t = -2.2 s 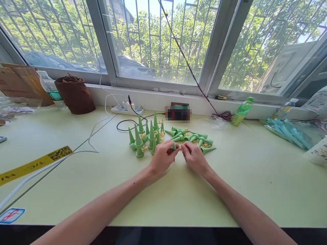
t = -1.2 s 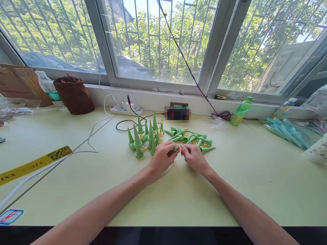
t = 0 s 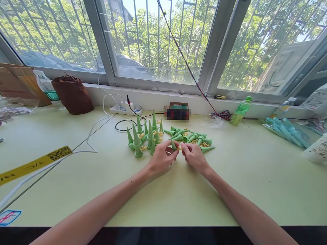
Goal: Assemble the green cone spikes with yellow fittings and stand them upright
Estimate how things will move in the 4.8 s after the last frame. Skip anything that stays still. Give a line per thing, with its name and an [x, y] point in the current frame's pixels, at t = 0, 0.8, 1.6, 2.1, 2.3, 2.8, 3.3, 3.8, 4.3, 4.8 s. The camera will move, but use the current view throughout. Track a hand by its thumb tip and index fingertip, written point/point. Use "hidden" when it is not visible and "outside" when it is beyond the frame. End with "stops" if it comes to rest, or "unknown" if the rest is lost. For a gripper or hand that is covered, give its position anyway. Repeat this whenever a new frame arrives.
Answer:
left hand: [181, 150]/[180, 149] [181, 148]/[179, 146] [178, 144]/[177, 147] [178, 145]/[177, 147] [177, 144]/[176, 146] [179, 148]/[179, 147] [179, 149]/[181, 150] stops

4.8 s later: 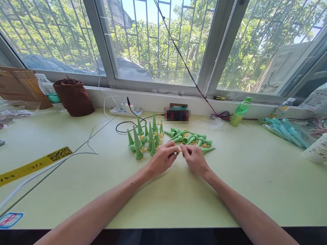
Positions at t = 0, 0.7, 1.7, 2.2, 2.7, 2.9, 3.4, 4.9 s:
left hand: [179, 152]/[181, 156] [179, 153]/[180, 158] [179, 153]/[182, 154] [179, 153]/[181, 154] [179, 155]/[178, 153] [180, 157]/[181, 148] [180, 156]/[179, 158] [186, 173]/[183, 179]
right hand: [180, 145]/[186, 158] [181, 146]/[188, 158] [182, 144]/[189, 156] [183, 143]/[191, 155] [181, 145]/[182, 153] [178, 148]/[181, 147] [185, 143]/[186, 146] [175, 151]/[178, 152]

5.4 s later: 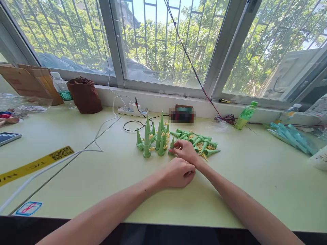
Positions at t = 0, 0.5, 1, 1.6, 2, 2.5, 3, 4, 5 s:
green cone spike: hidden hidden [180, 136] [183, 136] [181, 145] [189, 157] [191, 163] [185, 157] [184, 155]
left hand: [191, 173]/[187, 179] [184, 160]/[183, 165] [178, 157]/[178, 159] [183, 158]/[183, 157] [182, 152]/[182, 141] [184, 165]/[184, 165] [186, 171]/[187, 170] [182, 163]/[185, 161] [184, 161]/[184, 162]
right hand: [170, 150]/[173, 150] [183, 142]/[179, 141] [183, 141]/[179, 143] [182, 136]/[181, 135] [182, 141]/[183, 145] [181, 141]/[177, 141] [179, 149]/[178, 151] [187, 150]/[182, 151] [189, 133]/[188, 129]

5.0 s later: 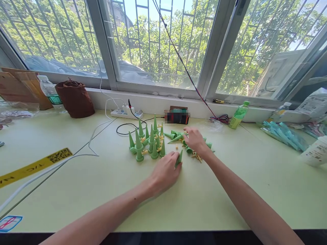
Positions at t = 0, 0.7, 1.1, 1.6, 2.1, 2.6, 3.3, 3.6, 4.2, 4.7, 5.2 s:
green cone spike: [179, 158] [180, 160] [180, 159] [184, 166] [177, 158] [176, 156] [179, 161] [180, 162] [182, 162] stops
green cone spike: [176, 138] [176, 138] [182, 137] [183, 148] [187, 154] [184, 151] stops
left hand: [179, 163]/[179, 165] [181, 165]/[180, 167] [180, 164]/[179, 165] [184, 170]/[183, 172] [179, 161]/[178, 163] [177, 161]/[177, 161] [181, 164]/[181, 165] [181, 165]/[181, 166] [183, 166]/[182, 168] stops
right hand: [184, 135]/[183, 131] [183, 135]/[181, 133] [191, 134]/[187, 131] [187, 143]/[178, 142] [186, 145]/[178, 147] [185, 143]/[177, 143] [186, 139]/[181, 139] [181, 141]/[181, 143] [178, 142]/[182, 143] [179, 141]/[182, 141] [178, 140]/[180, 143]

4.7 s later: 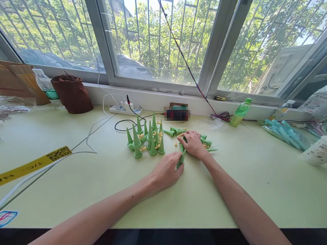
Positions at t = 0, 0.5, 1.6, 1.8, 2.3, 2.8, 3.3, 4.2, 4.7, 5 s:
green cone spike: [181, 159] [181, 160] [182, 161] [182, 161] [183, 161] [177, 156] [173, 141] stops
small yellow fitting: hidden hidden hidden hidden hidden [184, 131] [183, 138] [180, 147] stops
left hand: [182, 164]/[181, 167] [182, 165]/[181, 167] [183, 166]/[181, 168] [183, 166]/[182, 167] [183, 166]/[182, 167] [179, 160]/[178, 161] [179, 147]/[179, 147] [178, 142]/[173, 150] [178, 144]/[175, 150] [178, 144]/[177, 144]
right hand: [178, 138]/[182, 138] [178, 138]/[180, 140] [178, 138]/[179, 142] [177, 139]/[179, 142] [178, 138]/[179, 140] [184, 132]/[181, 131] [187, 142]/[181, 141] [183, 146]/[181, 146] stops

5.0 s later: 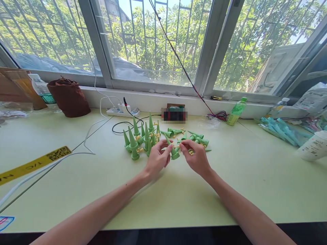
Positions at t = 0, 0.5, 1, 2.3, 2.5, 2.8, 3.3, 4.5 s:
green cone spike: [169, 142] [168, 146] [170, 147] [172, 150] [172, 149] [171, 149] [174, 148] [173, 151]
left hand: [175, 144]/[174, 145] [173, 143]/[172, 142] [174, 143]/[173, 146] [176, 149]/[176, 153] [175, 148]/[175, 152] [174, 147]/[175, 148] [179, 153]/[175, 151] [180, 156]/[173, 154]
right hand: [181, 145]/[179, 147] [181, 146]/[180, 150] [181, 146]/[181, 151] [178, 147]/[185, 158] [179, 147]/[185, 157] [177, 149]/[185, 157] [179, 147]/[186, 155] [177, 151]/[188, 159]

